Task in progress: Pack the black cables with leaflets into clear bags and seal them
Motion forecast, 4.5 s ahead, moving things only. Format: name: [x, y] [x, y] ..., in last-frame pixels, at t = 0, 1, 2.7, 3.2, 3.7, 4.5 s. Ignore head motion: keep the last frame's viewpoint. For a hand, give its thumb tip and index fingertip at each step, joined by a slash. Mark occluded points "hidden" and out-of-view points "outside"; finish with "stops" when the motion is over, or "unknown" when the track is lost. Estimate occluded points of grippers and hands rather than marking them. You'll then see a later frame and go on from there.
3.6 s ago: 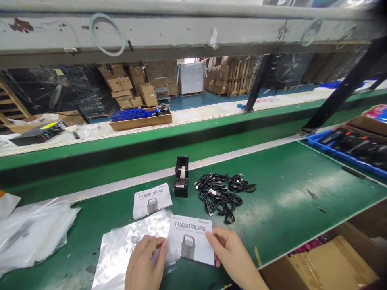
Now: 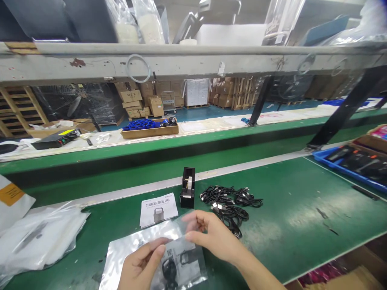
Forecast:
Thunder Trail Pro leaflet: [158, 209] [158, 209] [156, 211] [149, 222] [179, 244] [200, 236]
clear plastic bag: [124, 256] [124, 256] [124, 256] [124, 256] [124, 256] [145, 258]
right hand: [189, 238]/[185, 223] [188, 188]/[186, 195] [173, 217]/[171, 215] [176, 221]/[171, 225] [196, 239]/[196, 239] [213, 236]/[215, 242]

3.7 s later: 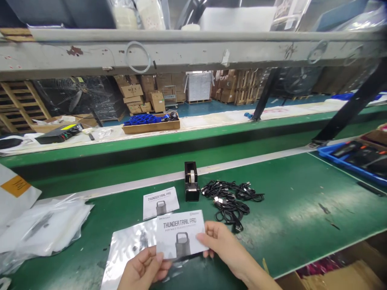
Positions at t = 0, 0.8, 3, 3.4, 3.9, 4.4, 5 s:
Thunder Trail Pro leaflet: [180, 234] [202, 226] [153, 248] [158, 247] hidden hidden [144, 254]
clear plastic bag: [132, 251] [151, 243] [163, 238] [155, 240] [155, 240] [153, 237] [158, 240]
coiled black cable: hidden hidden [211, 209] [183, 241] [174, 241] [175, 232] [185, 242]
right hand: [197, 230]/[197, 230] [214, 227]/[215, 233] [217, 217]/[217, 214] [188, 257]/[180, 226] [184, 235]/[181, 234] [173, 243]/[169, 240] [196, 247]/[193, 247]

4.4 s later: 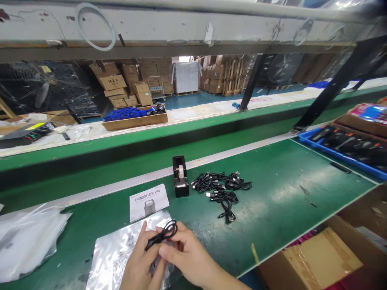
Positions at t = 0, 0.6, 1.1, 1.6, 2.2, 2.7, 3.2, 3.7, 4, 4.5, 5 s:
Thunder Trail Pro leaflet: hidden [126, 267] [131, 272] [138, 281] outside [155, 286] [149, 266] [154, 259] [159, 252] [159, 252] [154, 257]
clear plastic bag: [128, 255] [136, 255] [138, 260] [142, 267] [142, 278] [159, 264] [155, 258] [158, 254] [163, 251] [162, 251] [159, 252]
coiled black cable: [162, 234] [175, 242] [171, 246] [138, 256] outside [144, 288] [149, 279] [165, 263] [168, 262] [167, 263] [163, 264]
left hand: [163, 252]/[169, 243] [165, 249]/[165, 256] unknown
right hand: [160, 249]/[155, 245] [186, 247]/[183, 246] [176, 243]/[176, 241] [133, 281]/[143, 268] [171, 249]/[171, 247] [172, 240]/[179, 247] [169, 229]/[165, 229] [181, 227]/[165, 236] [181, 214]/[172, 202] [183, 216]/[178, 205] [184, 183]/[187, 183]

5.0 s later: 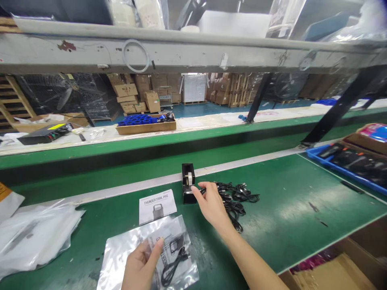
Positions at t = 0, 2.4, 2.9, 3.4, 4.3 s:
Thunder Trail Pro leaflet: [157, 206] [156, 207] [155, 207] [155, 206] [205, 243]
clear plastic bag: [121, 254] [121, 254] [144, 257] [145, 254] [138, 257]
left hand: [166, 240]/[163, 243] outside/[149, 274] [149, 286]/[152, 254] [140, 263]/[142, 246] [168, 250]/[166, 260]
right hand: [195, 189]/[197, 190] [165, 211]/[164, 213] [167, 211]/[162, 211] [160, 209]/[153, 208] [217, 237]/[225, 250]

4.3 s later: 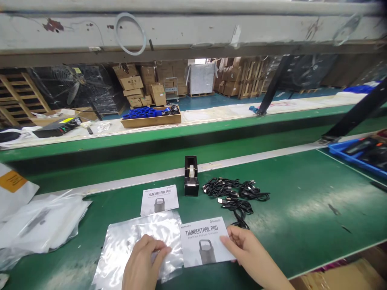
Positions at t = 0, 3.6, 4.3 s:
Thunder Trail Pro leaflet: [207, 241] [164, 259] [162, 256]
clear plastic bag: [139, 250] [158, 255] [161, 254]
coiled black cable: hidden [161, 244] [158, 264]
left hand: [168, 246]/[166, 254] [148, 242]/[149, 233] [154, 237]/[156, 234]
right hand: [220, 237]/[228, 250] [159, 267]/[164, 260] [191, 278]/[186, 202]

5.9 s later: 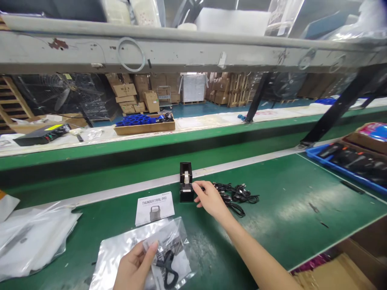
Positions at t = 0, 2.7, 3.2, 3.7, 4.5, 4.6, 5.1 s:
Thunder Trail Pro leaflet: [154, 208] [154, 213] [158, 238] [172, 244] [206, 239] [206, 241] [204, 246]
clear plastic bag: [115, 259] [143, 266] [137, 260] [137, 260] [151, 259] [151, 259] [158, 265]
black tape dispenser: [186, 182] [186, 182] [187, 183] [192, 187] stops
left hand: [161, 242]/[155, 261] [124, 261]/[125, 244] [149, 241]/[137, 227] unknown
right hand: [193, 184]/[192, 186] [166, 213]/[167, 216] [188, 199]/[191, 188] [201, 235]/[197, 223] [217, 241]/[210, 234] [217, 242]/[210, 235] [215, 248]/[208, 242]

